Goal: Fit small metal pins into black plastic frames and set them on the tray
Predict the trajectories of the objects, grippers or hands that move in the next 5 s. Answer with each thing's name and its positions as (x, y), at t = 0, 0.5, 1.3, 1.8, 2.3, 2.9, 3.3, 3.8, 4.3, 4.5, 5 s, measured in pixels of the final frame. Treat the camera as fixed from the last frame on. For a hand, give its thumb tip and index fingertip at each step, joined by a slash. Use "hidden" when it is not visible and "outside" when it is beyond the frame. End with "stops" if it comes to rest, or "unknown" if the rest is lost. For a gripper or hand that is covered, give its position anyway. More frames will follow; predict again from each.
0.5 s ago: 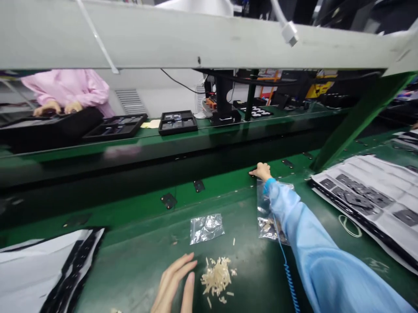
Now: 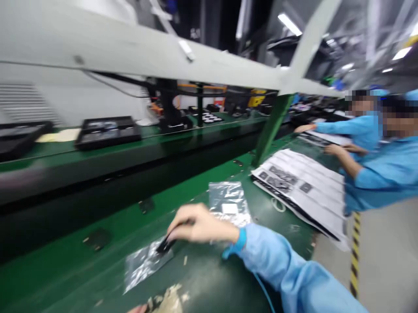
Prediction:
black plastic frame: (165, 245) (143, 294) outside hidden hidden hidden hidden outside outside outside outside
right hand: (174, 236)/(175, 234) outside outside outside outside outside outside outside outside outside outside

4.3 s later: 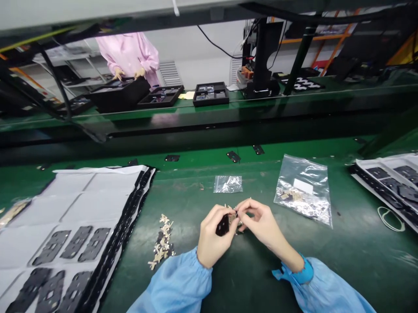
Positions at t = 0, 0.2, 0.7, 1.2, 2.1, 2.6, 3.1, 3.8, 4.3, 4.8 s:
black plastic frame: (223, 224) (224, 226) (220, 221) (221, 223) (215, 214) (219, 218) (219, 219) (223, 221) (223, 224) (216, 217)
small black and gold adhesive piece: (236, 213) (233, 213) (235, 214) (233, 213) (231, 210) (234, 211) (233, 213) (240, 206) (235, 210) (232, 208)
left hand: (236, 219)/(236, 215) (234, 218)/(239, 217) (236, 216)/(236, 219) (232, 218)/(234, 221) (227, 212)/(226, 212) (233, 214)/(234, 215) (231, 214)/(233, 218) (228, 219)/(230, 219) (232, 217)/(237, 213) (230, 211)/(233, 210)
right hand: (237, 213)/(240, 216) (235, 215)/(237, 216) (236, 214)/(238, 212) (238, 217)/(231, 221) (246, 214)/(236, 213) (235, 212)/(236, 215) (234, 214)/(234, 218) (242, 203)/(242, 205) (237, 208)/(238, 211) (238, 209)/(235, 208)

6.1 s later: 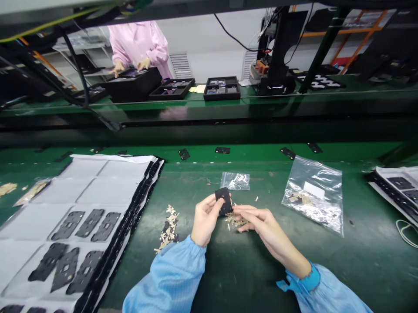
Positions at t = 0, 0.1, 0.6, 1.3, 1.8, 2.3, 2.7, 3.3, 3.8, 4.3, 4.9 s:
black plastic frame: (223, 201) (223, 201) (223, 201) (223, 202) (224, 203) (227, 206) (227, 206) (229, 206) (233, 211) (235, 214) (235, 206)
left hand: (225, 198)/(227, 190) (225, 198)/(227, 190) (225, 198)/(228, 192) (226, 199)/(228, 193) (227, 199)/(229, 193) (230, 202)/(233, 196) (229, 202)/(233, 195) (228, 203)/(231, 197) (228, 205)/(229, 199) (233, 212)/(237, 212) (234, 212)/(239, 199)
right hand: (242, 211)/(234, 214) (242, 211)/(234, 212) (243, 210)/(235, 212) (243, 211)/(235, 211) (241, 211)/(236, 212) (236, 212)/(237, 215) (237, 211)/(238, 215) (240, 213)/(236, 209) (242, 209)/(240, 209) (246, 213)/(238, 216) (242, 198)/(236, 203)

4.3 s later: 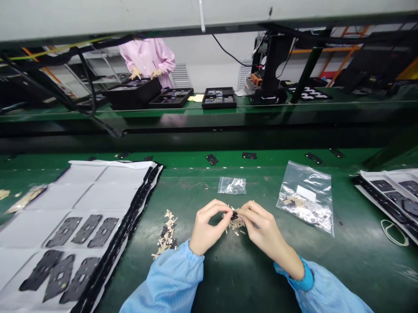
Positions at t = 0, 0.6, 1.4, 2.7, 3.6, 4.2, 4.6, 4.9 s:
black plastic frame: (231, 214) (232, 208) (269, 155) stops
black plastic frame: (249, 156) (249, 156) (255, 152) (71, 278) (102, 283) (71, 301) (86, 296) (147, 272)
small black and gold adhesive piece: hidden hidden hidden hidden hidden (152, 251) (170, 242) (201, 236)
left hand: (230, 214)/(233, 213) (231, 214)/(235, 201) (222, 207)/(228, 202) (144, 239)/(150, 232) (155, 255)/(155, 255) (146, 254)/(147, 258) (171, 243)/(174, 244) (200, 234)/(202, 239)
right hand: (242, 215)/(234, 218) (238, 200)/(233, 205) (254, 158)/(255, 154) (225, 217)/(225, 213) (225, 218)/(226, 216) (159, 253)/(152, 249) (167, 244)/(171, 242) (199, 233)/(201, 231)

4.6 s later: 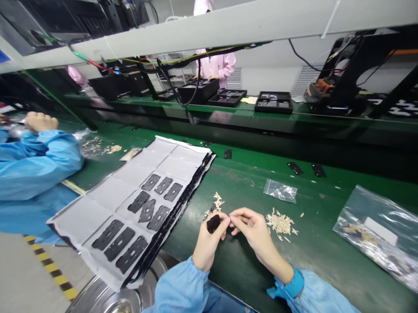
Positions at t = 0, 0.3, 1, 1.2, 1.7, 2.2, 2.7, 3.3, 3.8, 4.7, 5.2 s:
black plastic frame: (214, 223) (244, 225) (298, 212) (296, 212) (288, 212) (283, 209) (284, 211) (280, 209) (282, 213) (281, 209) (284, 212)
small black and gold adhesive piece: (229, 218) (257, 224) (299, 219) (297, 217) (292, 216) (288, 217) (292, 218) (290, 218) (302, 213) (291, 213) (298, 216)
left hand: (229, 219)/(229, 222) (256, 222)/(255, 228) (295, 219)/(296, 225) (294, 219)/(295, 225) (289, 221)/(292, 227) (283, 217)/(285, 220) (289, 218)/(289, 223) (283, 216)/(284, 221) (283, 218)/(280, 220) (288, 213)/(290, 215) (284, 215)/(285, 213)
right hand: (230, 218)/(230, 218) (259, 220)/(258, 220) (305, 218)/(303, 220) (303, 220)/(298, 223) (298, 220)/(292, 223) (297, 228)/(287, 220) (295, 220)/(293, 222) (298, 218)/(294, 220) (306, 213)/(304, 214) (298, 216)/(293, 217) (300, 216)/(299, 220)

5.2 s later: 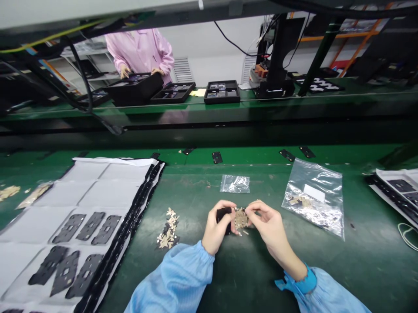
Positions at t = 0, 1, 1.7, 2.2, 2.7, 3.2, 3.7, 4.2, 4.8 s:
black plastic frame: (224, 217) (225, 202) (227, 203) (229, 206) (229, 208) (233, 211) (235, 212) (235, 214) (235, 216)
small black and gold adhesive piece: (245, 210) (234, 210) (236, 211) (239, 214) (238, 215) hidden hidden hidden hidden
left hand: (234, 213)/(235, 209) (229, 202)/(227, 196) (231, 204)/(229, 197) (233, 207)/(234, 199) (232, 208)/(233, 199) (233, 211)/(235, 202) (235, 212)/(236, 206) (235, 217)/(240, 215) (236, 218)/(241, 218)
right hand: (246, 211)/(247, 214) (242, 211)/(234, 211) (244, 211)/(238, 211) (241, 214)/(240, 215) (239, 215)/(240, 217) (242, 220)/(236, 214) (242, 215)/(239, 214) (247, 219)/(235, 216) (249, 221)/(237, 218)

